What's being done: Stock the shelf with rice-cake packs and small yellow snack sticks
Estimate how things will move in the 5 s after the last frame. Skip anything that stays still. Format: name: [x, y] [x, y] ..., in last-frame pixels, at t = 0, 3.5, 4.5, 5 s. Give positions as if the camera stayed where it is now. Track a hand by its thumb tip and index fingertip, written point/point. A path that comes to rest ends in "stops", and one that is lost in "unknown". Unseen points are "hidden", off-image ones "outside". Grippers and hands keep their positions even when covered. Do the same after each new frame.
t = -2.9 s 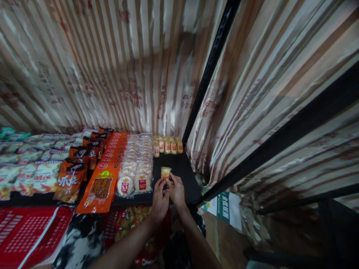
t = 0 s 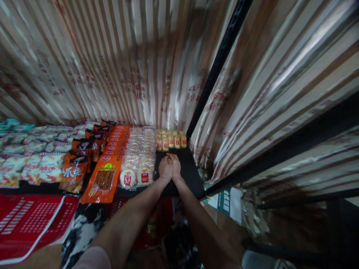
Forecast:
right hand: [169, 161]/[165, 155] [151, 217]/[146, 214] [152, 223]/[148, 211] [147, 222]/[148, 214]

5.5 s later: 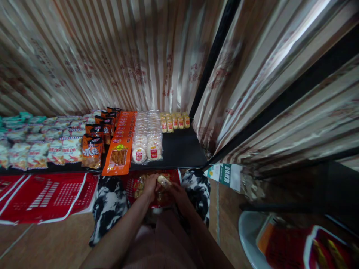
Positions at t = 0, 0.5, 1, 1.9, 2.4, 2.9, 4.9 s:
small yellow snack pack with red label: [163, 181] [169, 176] [175, 171] [177, 159] [182, 147] [182, 136] [177, 126]
left hand: [159, 175]/[158, 178] [164, 171]/[165, 171] [170, 166]/[167, 161] [175, 158]/[176, 149] [179, 151]/[179, 147] [181, 143]/[183, 140] [179, 140]/[181, 138]
right hand: [167, 185]/[165, 184] [176, 177]/[172, 176] [178, 174]/[177, 170] [179, 163]/[178, 156] [181, 151]/[182, 146] [183, 143]/[183, 136] [179, 141]/[175, 136]

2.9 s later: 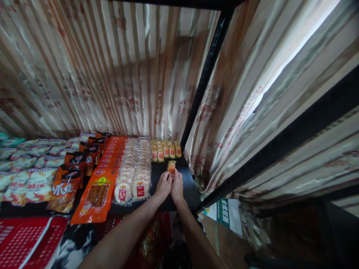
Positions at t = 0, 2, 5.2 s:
small yellow snack pack with red label: [172, 168] [166, 155] [166, 155]
left hand: [170, 177]/[172, 173] [168, 173]/[170, 171] [141, 235]/[142, 232]
right hand: [172, 176]/[173, 168] [168, 173]/[165, 167] [146, 236]/[144, 237]

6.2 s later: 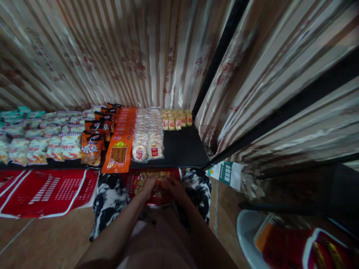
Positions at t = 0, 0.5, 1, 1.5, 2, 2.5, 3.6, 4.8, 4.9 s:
small yellow snack pack with red label: [161, 181] [170, 179] [175, 173] [174, 167] [175, 163] [180, 156] [187, 141] [188, 125] [188, 125]
right hand: [164, 178]/[162, 179] [174, 172]/[173, 171] [175, 169]/[176, 166] [175, 170]/[175, 167] [177, 166]/[175, 163] [183, 159]/[181, 153] [187, 145]/[189, 140] [188, 128]/[191, 124] [188, 127]/[190, 124]

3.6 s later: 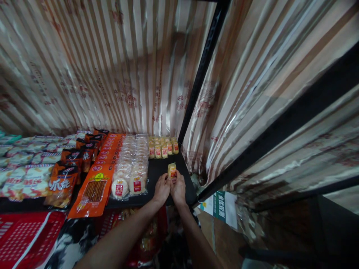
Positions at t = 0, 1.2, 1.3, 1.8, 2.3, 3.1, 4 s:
small yellow snack pack with red label: [172, 172] [174, 153] [173, 153] stops
left hand: [168, 178]/[169, 174] [170, 164]/[169, 160] [169, 164]/[168, 160] [169, 164]/[167, 160] [169, 165]/[168, 160] [170, 169]/[170, 165] [156, 220]/[161, 210]
right hand: [171, 177]/[174, 170] [173, 156]/[176, 152] [173, 156]/[175, 152] [171, 155]/[175, 149] [172, 155]/[173, 151] [174, 159]/[172, 157] [161, 202]/[156, 197]

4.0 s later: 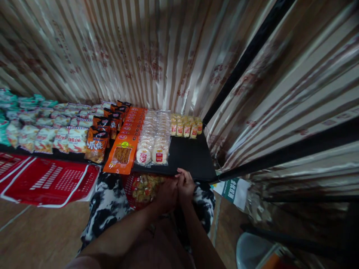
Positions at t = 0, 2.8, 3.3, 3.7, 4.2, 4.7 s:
small yellow snack pack with red label: hidden hidden hidden [169, 192] [184, 193] [189, 178]
left hand: [177, 188]/[182, 182] [153, 191]/[153, 192] [160, 187]/[162, 188] [166, 188]/[167, 179] [180, 187]/[175, 187] [186, 182]/[179, 182]
right hand: [183, 175]/[177, 170] [153, 186]/[153, 194] [165, 182]/[161, 182] [171, 189]/[166, 186] [189, 188]/[185, 184] [196, 178]/[193, 174]

